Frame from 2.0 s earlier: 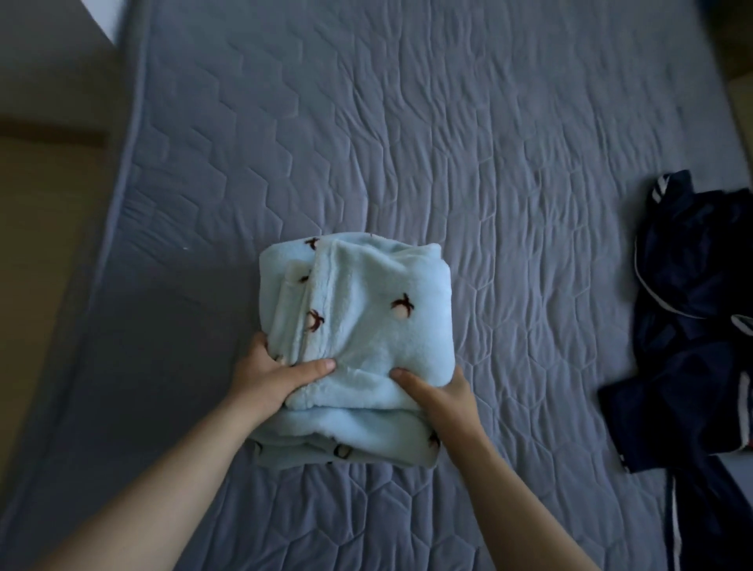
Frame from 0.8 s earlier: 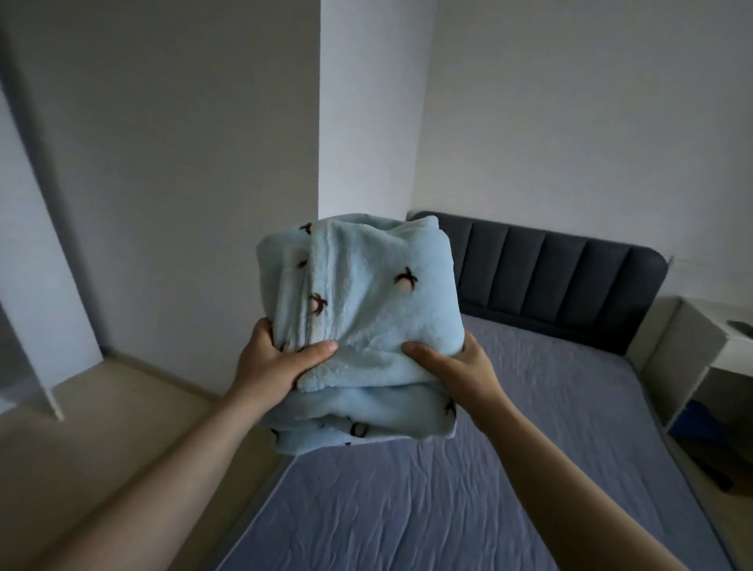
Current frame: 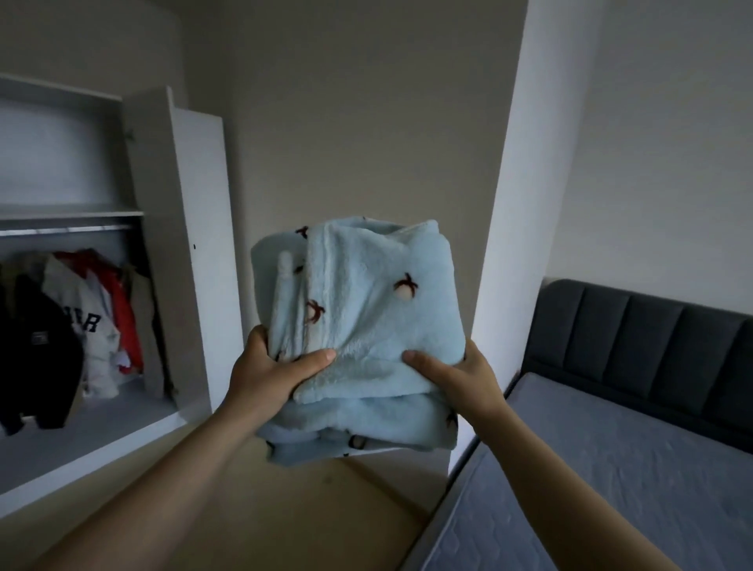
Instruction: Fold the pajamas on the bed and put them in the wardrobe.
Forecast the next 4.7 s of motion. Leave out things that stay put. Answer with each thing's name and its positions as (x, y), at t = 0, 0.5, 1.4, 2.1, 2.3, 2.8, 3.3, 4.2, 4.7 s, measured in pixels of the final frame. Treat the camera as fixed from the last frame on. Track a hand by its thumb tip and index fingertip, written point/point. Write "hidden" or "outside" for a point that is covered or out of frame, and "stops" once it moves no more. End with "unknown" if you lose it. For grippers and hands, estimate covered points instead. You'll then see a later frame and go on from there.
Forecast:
folded light blue fleece pajamas: (359, 338) (286, 311) (54, 258) (45, 224) (34, 218) (34, 203) (19, 192) outside outside
left hand: (332, 355)/(293, 331) (263, 331)/(214, 305) (28, 271)/outside (24, 230)/outside (14, 221)/outside (18, 205)/outside (4, 191)/outside outside outside
right hand: (408, 357)/(424, 333) (331, 324)/(343, 302) (101, 262)/(123, 252) (80, 227)/(93, 222) (65, 221)/(79, 215) (60, 205)/(69, 200) (43, 193)/(49, 188) (4, 177)/(7, 180) (9, 183)/(19, 178)

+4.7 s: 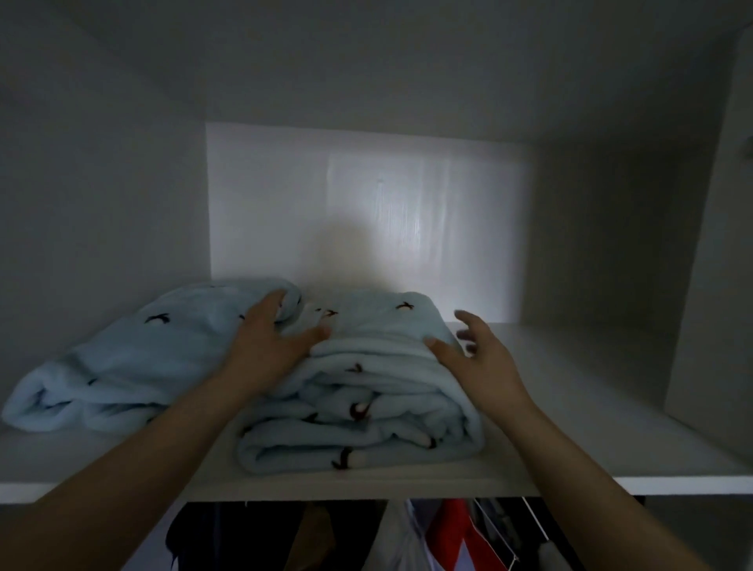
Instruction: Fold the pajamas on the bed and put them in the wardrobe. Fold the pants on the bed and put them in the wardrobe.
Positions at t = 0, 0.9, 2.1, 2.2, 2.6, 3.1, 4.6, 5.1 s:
folded light blue fleece pajamas: (362, 379) (354, 364) (344, 319) (345, 319) (340, 320) (340, 320) hidden hidden
left hand: (331, 325)/(300, 292) (337, 418)/(350, 348) (338, 358)/(337, 311) (337, 356)/(337, 309) (345, 344)/(337, 316) (366, 381)/(367, 353) unknown
right hand: (427, 337)/(447, 313) (388, 437)/(383, 350) (359, 358)/(366, 311) (359, 357)/(365, 311) (383, 340)/(387, 303) (410, 362)/(412, 338) unknown

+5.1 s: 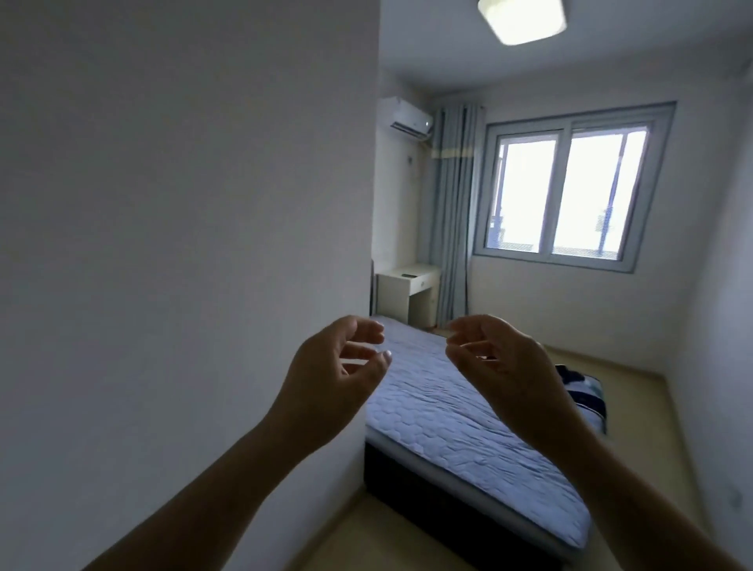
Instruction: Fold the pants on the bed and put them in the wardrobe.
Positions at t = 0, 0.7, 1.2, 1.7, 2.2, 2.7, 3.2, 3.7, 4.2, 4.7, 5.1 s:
left hand: (391, 348)/(387, 326) (602, 342)/(601, 323) (648, 330)/(651, 316) outside outside outside (750, 299)/(749, 294) (727, 291)/(726, 287) (699, 286)/(699, 283) (659, 285)/(657, 283) (634, 291)/(634, 289)
right hand: (446, 349)/(447, 329) (655, 349)/(659, 333) (695, 335)/(703, 325) outside outside outside outside (748, 292)/(749, 288) (717, 286)/(716, 284) (672, 285)/(671, 282) (647, 289)/(645, 287)

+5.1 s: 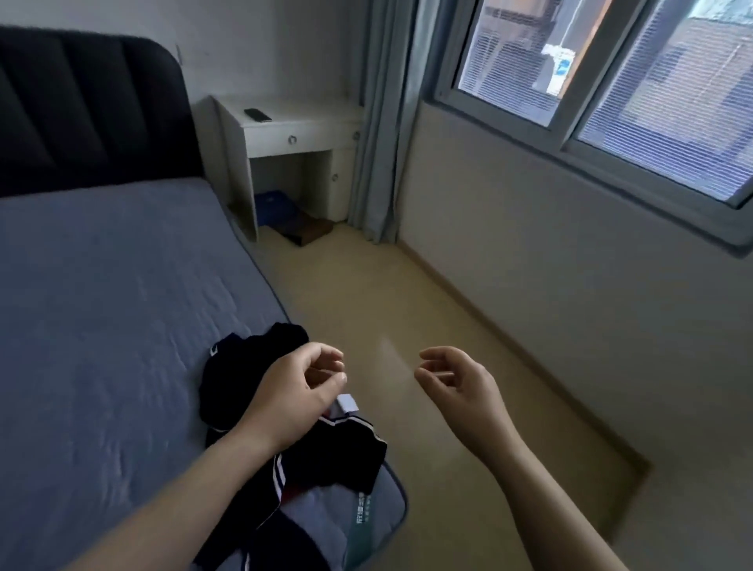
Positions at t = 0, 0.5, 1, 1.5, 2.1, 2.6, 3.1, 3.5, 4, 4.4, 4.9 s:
navy pants with white side stripes: (277, 477) (277, 477) (277, 477) (277, 477) (289, 479) (298, 465) (293, 379) (333, 329) (356, 284) (332, 252) (310, 258)
left hand: (342, 372)/(345, 361) (328, 374)/(330, 361) (331, 380)/(330, 372) (346, 425)/(342, 422) (323, 445)/(319, 443) (309, 455)/(308, 450) (290, 392)/(289, 387) (286, 313)/(277, 313) (331, 210)/(343, 218) (328, 205)/(335, 221) (354, 75)/(345, 99)
right hand: (418, 370)/(418, 357) (398, 356)/(396, 349) (393, 352)/(388, 351) (385, 385)/(383, 386) (332, 417)/(331, 410) (327, 403)/(342, 403) (318, 303)/(334, 311) (308, 201)/(330, 218) (340, 110)/(357, 128) (378, 74)/(395, 94) (344, 130)/(337, 129)

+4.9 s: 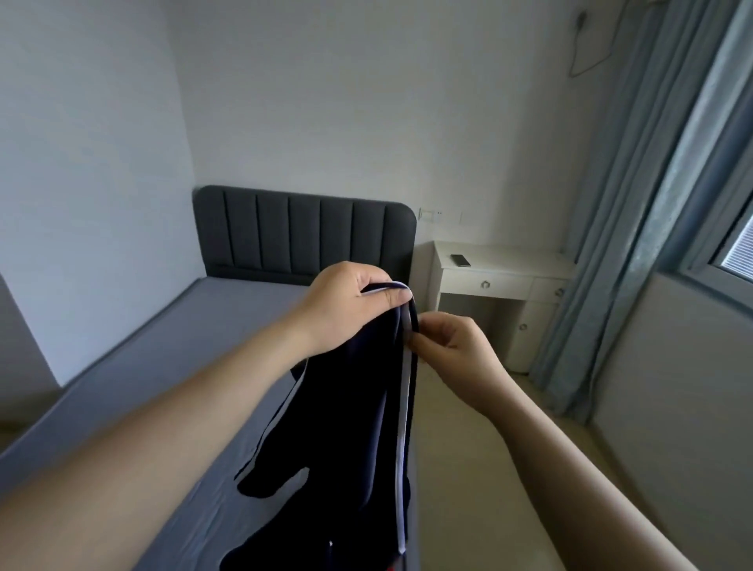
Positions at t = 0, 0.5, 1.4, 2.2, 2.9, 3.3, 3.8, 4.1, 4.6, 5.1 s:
navy pants with white side stripes: (347, 436) (352, 417) (335, 423) (356, 435) (380, 423) (403, 401) (387, 390) (408, 358) (415, 303) (408, 316)
left hand: (408, 289)/(402, 305) (326, 354)/(309, 363) (314, 333)/(295, 335) (327, 348)/(315, 338) (385, 335)/(380, 287) (364, 313)/(369, 307) (376, 316)/(362, 299) (333, 247)/(313, 242) (313, 111)/(285, 126) (335, 148)/(319, 165)
right hand: (402, 331)/(392, 329) (471, 288)/(466, 300) (453, 295)/(450, 313) (417, 299)/(420, 302) (435, 266)/(416, 270) (480, 259)/(468, 265) (468, 222)/(470, 244) (505, 174)/(513, 204) (537, 108)/(558, 157) (523, 182)/(519, 194)

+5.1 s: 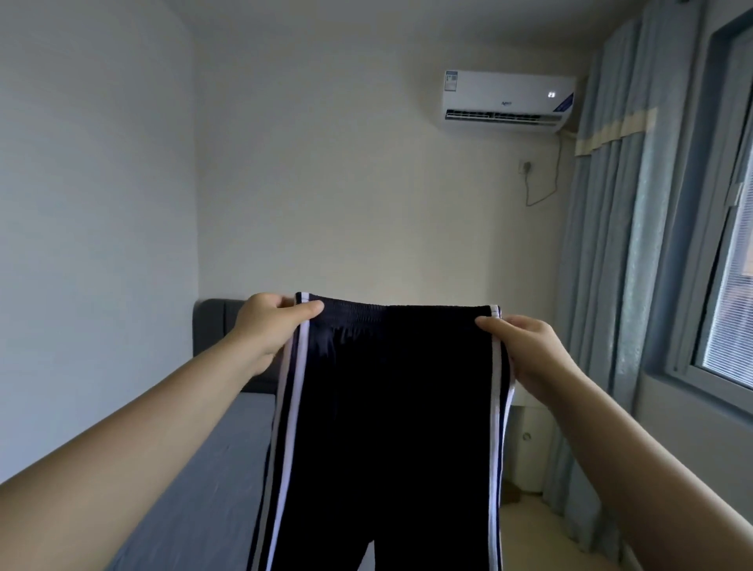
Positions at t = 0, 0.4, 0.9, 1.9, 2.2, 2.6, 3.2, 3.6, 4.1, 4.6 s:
navy pants with white side stripes: (386, 447) (389, 455) (386, 468) (354, 477) (339, 477) (325, 468) (340, 462) (345, 461) (315, 467) (320, 502)
left hand: (321, 301)/(308, 313) (380, 327)/(388, 318) (375, 345)/(389, 335) (339, 363)/(357, 342) (313, 355)/(331, 343) (310, 348)/(332, 328) (290, 349)/(304, 324) (310, 329)/(310, 316) (331, 332)/(310, 326) (294, 315)/(271, 312)
right hand: (474, 322)/(475, 330) (419, 329)/(434, 300) (405, 367)/(406, 338) (397, 373)/(406, 375) (400, 356)/(417, 360) (377, 381)/(378, 368) (363, 321)/(365, 308) (361, 340)/(357, 348) (334, 344)/(335, 348) (362, 439)/(361, 434)

